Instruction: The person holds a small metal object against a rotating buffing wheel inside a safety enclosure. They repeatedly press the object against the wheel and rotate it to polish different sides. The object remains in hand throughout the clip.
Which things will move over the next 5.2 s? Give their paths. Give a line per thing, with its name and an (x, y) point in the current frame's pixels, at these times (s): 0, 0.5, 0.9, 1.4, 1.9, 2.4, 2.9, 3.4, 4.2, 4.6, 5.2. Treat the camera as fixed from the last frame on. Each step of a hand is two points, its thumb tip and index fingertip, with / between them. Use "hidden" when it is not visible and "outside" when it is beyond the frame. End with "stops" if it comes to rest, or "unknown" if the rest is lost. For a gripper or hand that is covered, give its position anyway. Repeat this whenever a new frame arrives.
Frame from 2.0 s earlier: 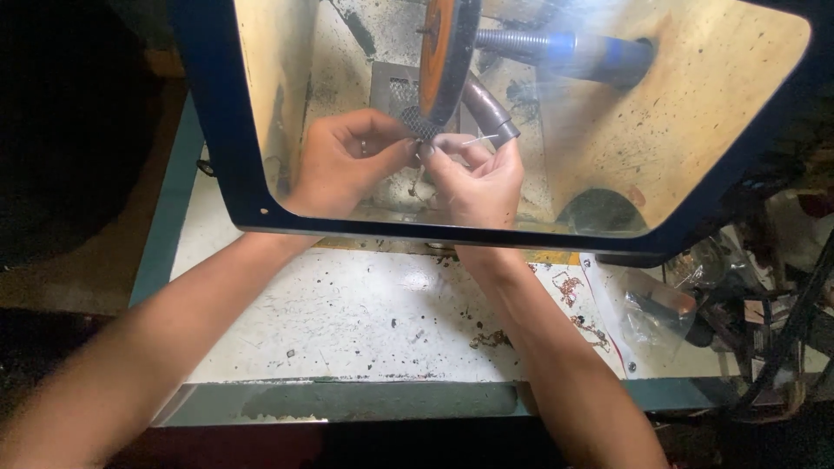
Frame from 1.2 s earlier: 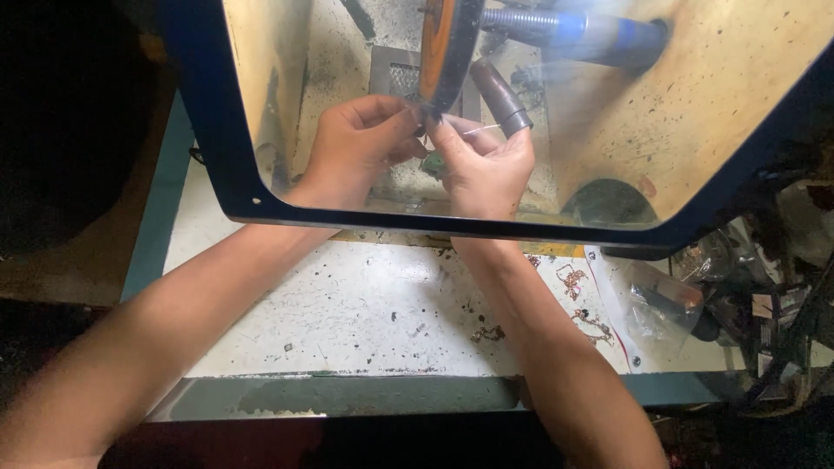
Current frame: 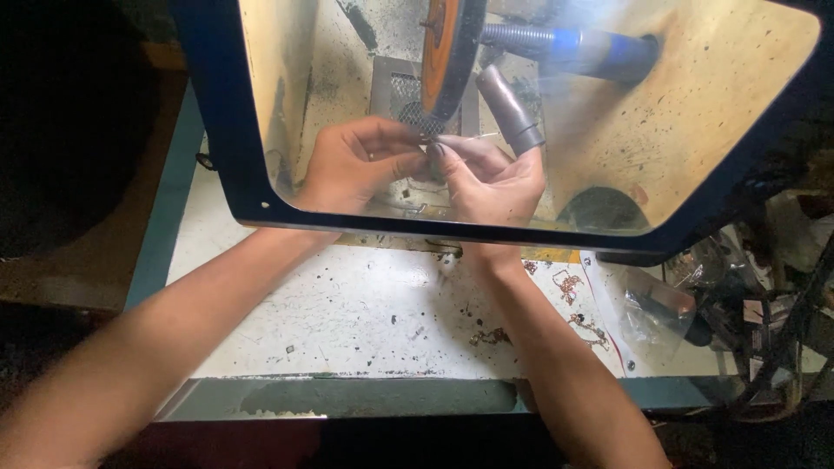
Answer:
small metal jewelry chain: (431, 143) (415, 144) (432, 143) (430, 131) (433, 136) (434, 131) (432, 131) (428, 131) (416, 129) (423, 137) (426, 137)
left hand: (434, 157)/(426, 131) (405, 121)/(405, 106) (409, 127)/(417, 117) (416, 133)/(427, 111) (419, 132)/(431, 111) (423, 133)/(431, 111) (424, 131)/(432, 110) (419, 132)/(431, 113) (397, 122)/(400, 107) (405, 147)/(405, 135) (410, 149)/(406, 152)
right hand: (420, 128)/(492, 79) (412, 166)/(418, 150) (427, 162)/(428, 152) (426, 139)/(424, 134) (429, 143)/(426, 134) (427, 138)/(423, 132) (429, 137)/(421, 136) (426, 131)/(420, 131) (428, 151)/(433, 145) (439, 136)/(444, 136) (431, 127)/(438, 148)

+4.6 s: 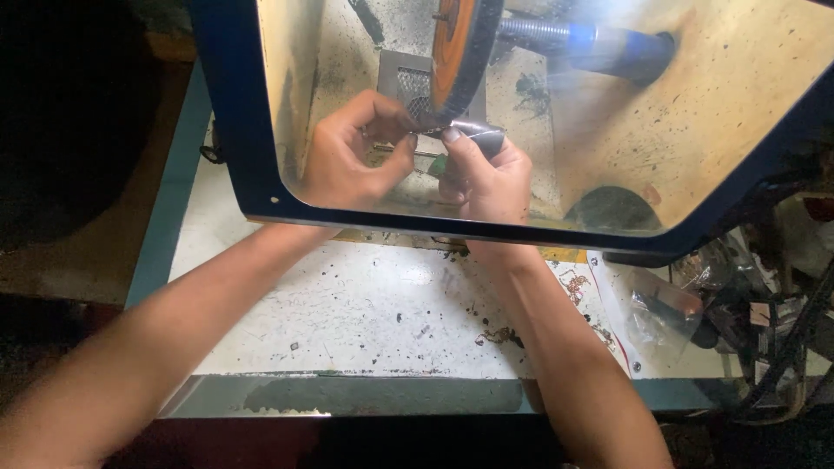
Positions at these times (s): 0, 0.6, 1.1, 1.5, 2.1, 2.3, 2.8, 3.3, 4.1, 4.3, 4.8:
small metal jewelry chain: (431, 132) (435, 132) (437, 133) (438, 145) (436, 131) (435, 128) (430, 142) (425, 158) (431, 127) (432, 126) (432, 137)
left hand: (413, 142)/(413, 130) (418, 143)/(414, 146) (420, 151)/(414, 155) (432, 143)/(433, 128) (426, 129)/(418, 104) (425, 127)/(420, 101) (421, 148)/(414, 105) (425, 161)/(433, 129) (426, 119)/(419, 94) (429, 116)/(420, 91) (431, 141)/(426, 106)
right hand: (448, 131)/(452, 131) (440, 121)/(446, 143) (440, 126)/(445, 141) (442, 141)/(443, 142) (434, 116)/(435, 137) (434, 113)/(440, 135) (420, 133)/(427, 136) (423, 153)/(424, 147) (430, 116)/(431, 141) (427, 109)/(442, 144) (427, 139)/(435, 152)

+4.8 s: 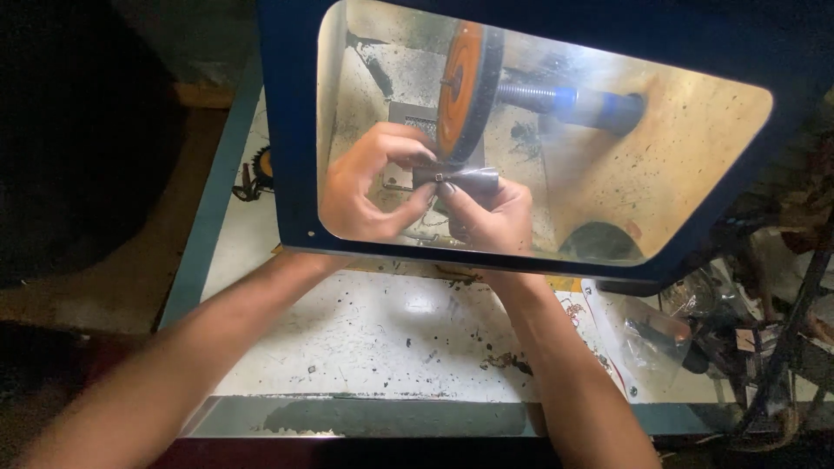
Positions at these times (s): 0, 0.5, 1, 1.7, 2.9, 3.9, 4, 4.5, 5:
left hand: (439, 183)/(435, 155) (433, 187)/(435, 145) (437, 169)/(427, 136) (416, 188)/(413, 141) (451, 175)/(448, 153) stops
right hand: (435, 181)/(441, 192) (429, 190)/(433, 179) (443, 168)/(458, 187) (441, 186)/(446, 188) (450, 174)/(446, 177) stops

